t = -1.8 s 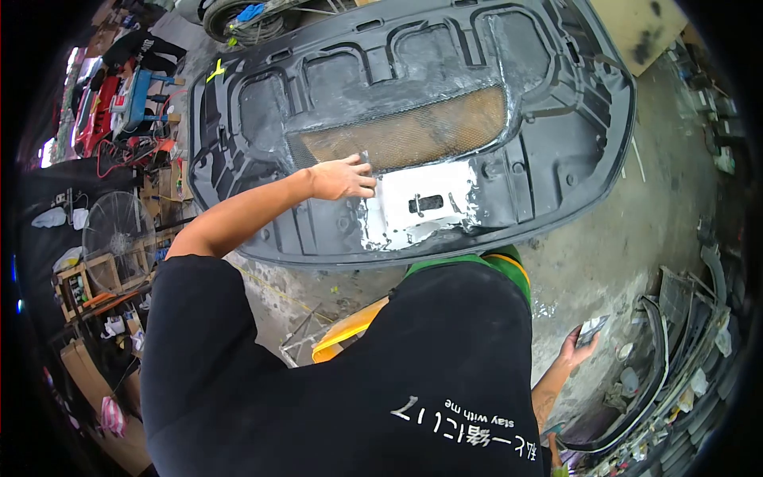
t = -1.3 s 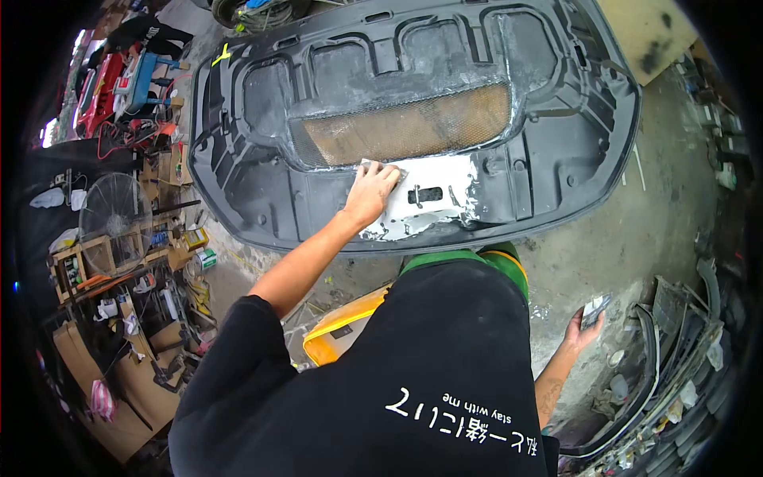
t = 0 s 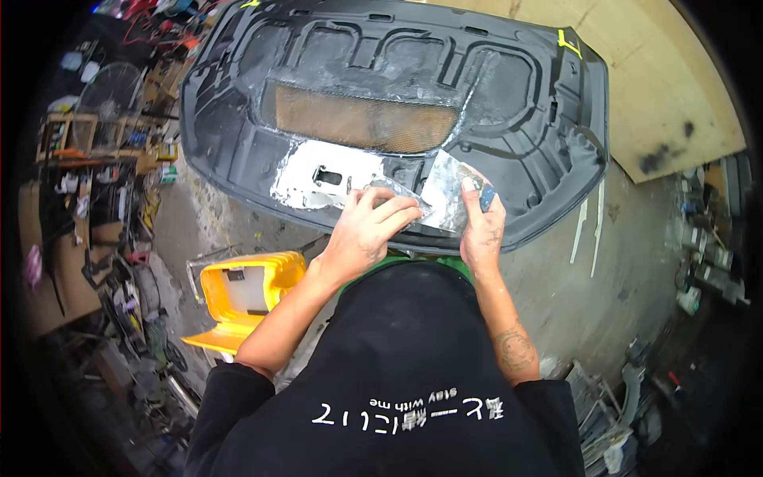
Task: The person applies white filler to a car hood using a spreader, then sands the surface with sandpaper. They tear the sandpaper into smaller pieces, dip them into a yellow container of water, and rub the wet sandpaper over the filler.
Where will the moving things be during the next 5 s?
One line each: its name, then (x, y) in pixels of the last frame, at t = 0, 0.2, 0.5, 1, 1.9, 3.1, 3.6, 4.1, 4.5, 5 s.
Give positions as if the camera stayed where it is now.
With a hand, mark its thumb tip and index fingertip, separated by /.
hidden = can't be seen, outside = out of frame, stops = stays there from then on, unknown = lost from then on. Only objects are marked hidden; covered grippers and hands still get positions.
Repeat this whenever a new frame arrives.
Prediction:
metal filler spreader: (402, 196) (399, 210) (400, 212) (356, 215) (369, 203) (359, 178) (342, 155) (361, 165) (360, 170) (377, 176)
metal filler spreader with blue patch: (453, 193) (454, 190) (455, 191) (433, 187) (483, 148) (485, 133) (482, 131) (489, 123) stops
left hand: (387, 226)/(418, 209) (380, 240)/(413, 224) (390, 240)/(413, 217) (342, 244)/(357, 221) (361, 221)/(352, 193) (377, 185)/(363, 167) (359, 169)/(341, 147) (385, 178)/(363, 153) (382, 182)/(366, 157) (394, 181)/(379, 169)
right hand: (468, 181)/(462, 167) (473, 173)/(466, 160) (474, 178)/(464, 164) (449, 173)/(445, 162) (491, 133)/(483, 128) (486, 117)/(476, 117) stops

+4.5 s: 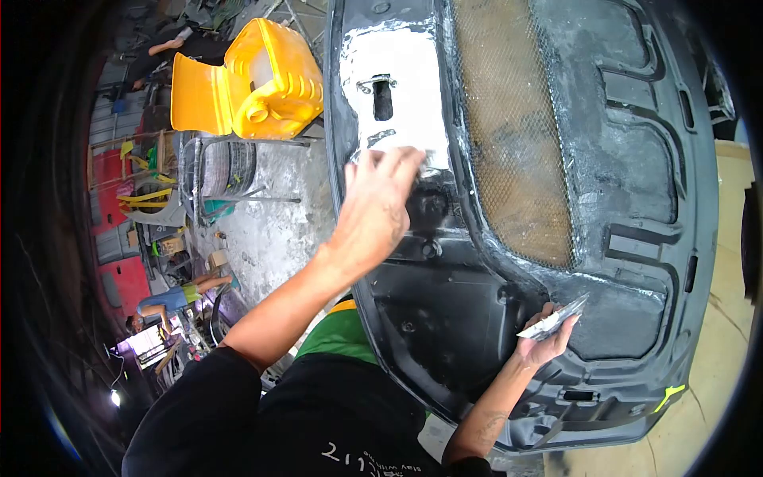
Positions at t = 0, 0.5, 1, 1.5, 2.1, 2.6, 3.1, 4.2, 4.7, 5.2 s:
metal filler spreader: (393, 153) (408, 179) (430, 117) (418, 178) (383, 239) (292, 172) (294, 153) (309, 144) (318, 154) (311, 160)
metal filler spreader with blue patch: (554, 320) (552, 317) (552, 319) (552, 316) (451, 237) (366, 199) (466, 213) (505, 242) (499, 243) (496, 241)
left hand: (388, 197)/(422, 153) (409, 208)/(422, 177) (405, 150)/(433, 111) (407, 215)/(432, 171) (367, 280)/(389, 265) (281, 206)/(298, 190) (281, 169)/(300, 141) (291, 165)/(315, 129) (301, 179)/(327, 141) (296, 181)/(316, 147)
right hand: (574, 315)/(569, 303) (570, 314)/(565, 302) (567, 314)/(561, 304) (571, 312)/(567, 299) (468, 244)/(472, 221) (379, 190)/(395, 174) (484, 208)/(482, 190) (531, 231)/(522, 216) (527, 230)/(513, 218) (521, 227)/(515, 214)

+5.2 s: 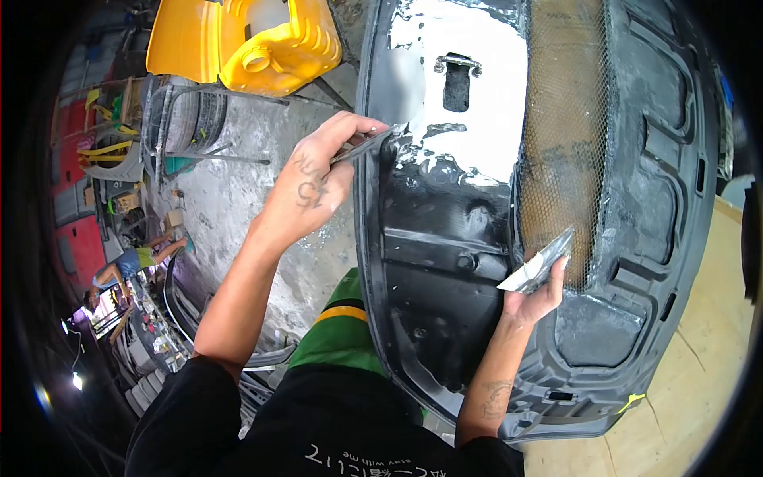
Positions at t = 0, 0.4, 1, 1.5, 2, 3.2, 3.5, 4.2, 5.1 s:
metal filler spreader: (367, 143) (404, 120) (404, 112) (402, 129) (395, 98) (424, 98) (399, 90) (440, 109) (443, 128)
metal filler spreader with blue patch: (536, 265) (539, 264) (537, 262) (536, 262) (535, 261) (438, 320) (421, 318) (408, 312) (397, 321)
left hand: (338, 169)/(380, 128) (397, 160)/(430, 125) (384, 144)/(411, 115) (403, 179)/(434, 144) (402, 155)/(424, 126) (396, 127)/(439, 124) (360, 113)/(407, 113) (409, 135)/(455, 140) (413, 154)/(449, 159)
right hand: (564, 257)/(559, 242) (565, 256)/(559, 242) (565, 257)/(558, 242) (564, 259)/(559, 241) (561, 258)/(558, 242) (473, 321)/(473, 308) (458, 319)/(450, 306) (438, 317)/(446, 295) (426, 332)/(433, 308)

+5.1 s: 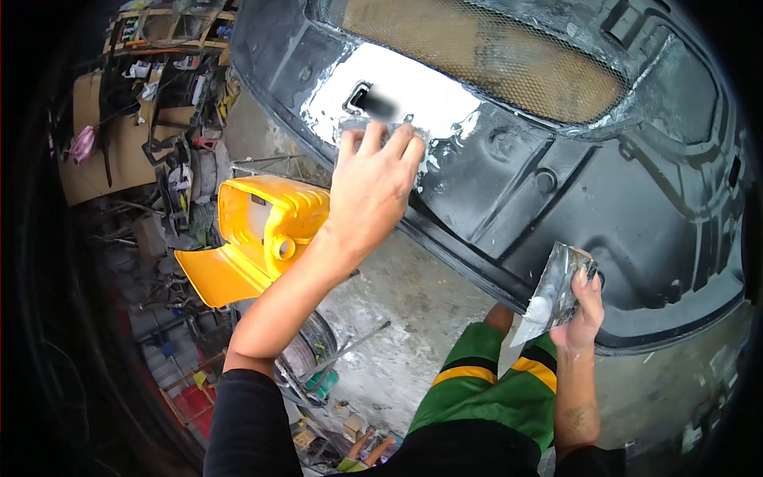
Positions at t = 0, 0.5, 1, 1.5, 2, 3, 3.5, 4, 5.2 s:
metal filler spreader: (381, 128) (321, 329) (318, 364) (218, 306) (292, 285) (529, 461) outside outside hidden
metal filler spreader with blue patch: (552, 293) (500, 314) (380, 366) (328, 299) (294, 363) outside outside outside hidden
left hand: (394, 164)/(414, 137) (312, 355)/(325, 324) (339, 404)/(322, 405) (211, 328)/(199, 292) (267, 290)/(273, 291) (515, 454)/(535, 458) outside outside unknown
right hand: (582, 270)/(566, 247) (534, 291)/(526, 265) (398, 352)/(389, 310) (313, 252)/(332, 206) (283, 332)/(262, 275) outside outside outside unknown

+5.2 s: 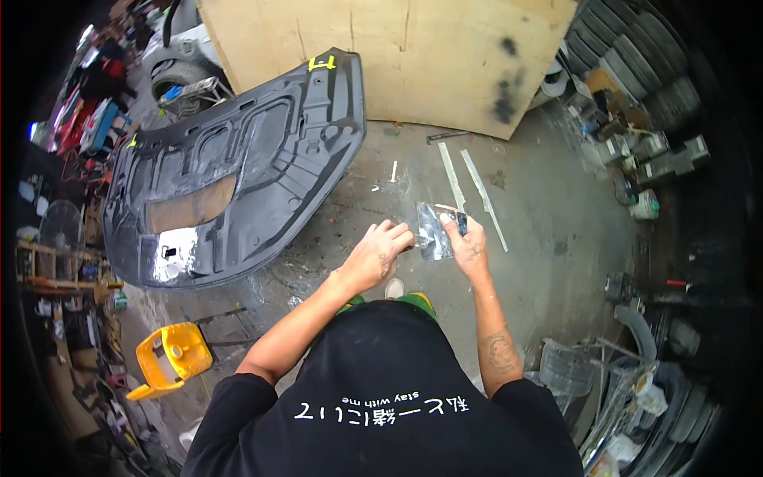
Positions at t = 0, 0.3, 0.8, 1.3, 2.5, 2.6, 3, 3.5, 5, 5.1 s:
metal filler spreader: (405, 242) (389, 244) (398, 230) (408, 242) (230, 358) (218, 371) (192, 374) (177, 363) (165, 385) (182, 375)
metal filler spreader with blue patch: (436, 231) (464, 201) (449, 246) (436, 222) (298, 302) (285, 321) (227, 355) (194, 339) (166, 357) (176, 350)
left hand: (393, 250)/(409, 241) (371, 257)/(390, 239) (385, 251)/(396, 214) (401, 258)/(409, 230) (233, 365)/(224, 353) (221, 379)/(209, 365) (198, 387)/(193, 375) (190, 370)/(185, 358) (171, 390)/(160, 380) (186, 381)/(180, 370)
right hand: (444, 215)/(441, 208) (483, 187)/(476, 184) (447, 229)/(452, 234) (441, 215)/(454, 223) (292, 307)/(297, 314) (281, 311)/(280, 325) (219, 346)/(227, 342) (185, 328)/(191, 325) (161, 352)/(166, 347) (171, 344)/(175, 340)

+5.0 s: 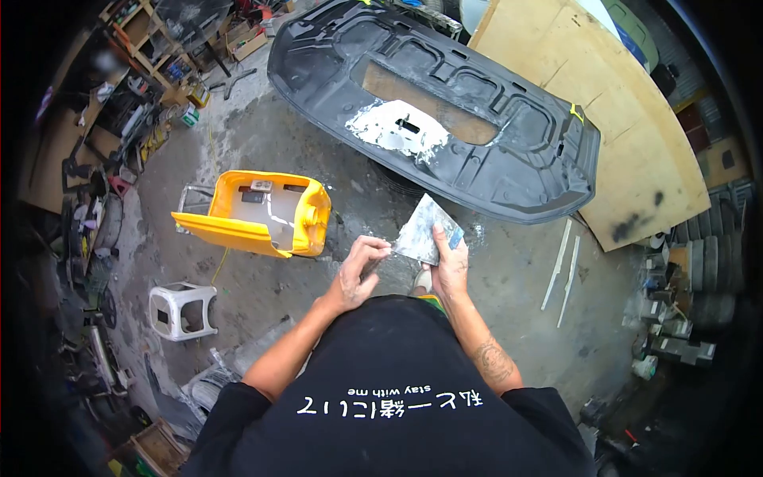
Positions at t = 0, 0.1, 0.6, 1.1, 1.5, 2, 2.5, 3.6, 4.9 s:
metal filler spreader: (376, 260) (364, 257) (363, 257) (484, 221) (458, 241) (463, 217) (455, 220) (456, 198) (397, 250)
metal filler spreader with blue patch: (427, 231) (438, 232) (529, 295) (508, 209) (497, 202) (489, 220) (516, 188) (488, 218) (439, 252)
left hand: (369, 270)/(386, 250) (360, 267)/(372, 250) (364, 269)/(373, 248) (481, 239)/(481, 204) (462, 249)/(466, 226) (466, 243)/(483, 228) (447, 235)/(446, 207) (441, 200)/(448, 176) (377, 262)/(383, 230)
right hand: (440, 222)/(434, 219) (449, 223)/(443, 221) (531, 283)/(532, 288) (524, 201)/(513, 199) (511, 194)/(499, 190) (490, 210)/(486, 212) (532, 176)/(519, 180) (482, 223)/(467, 223) (434, 263)/(415, 271)

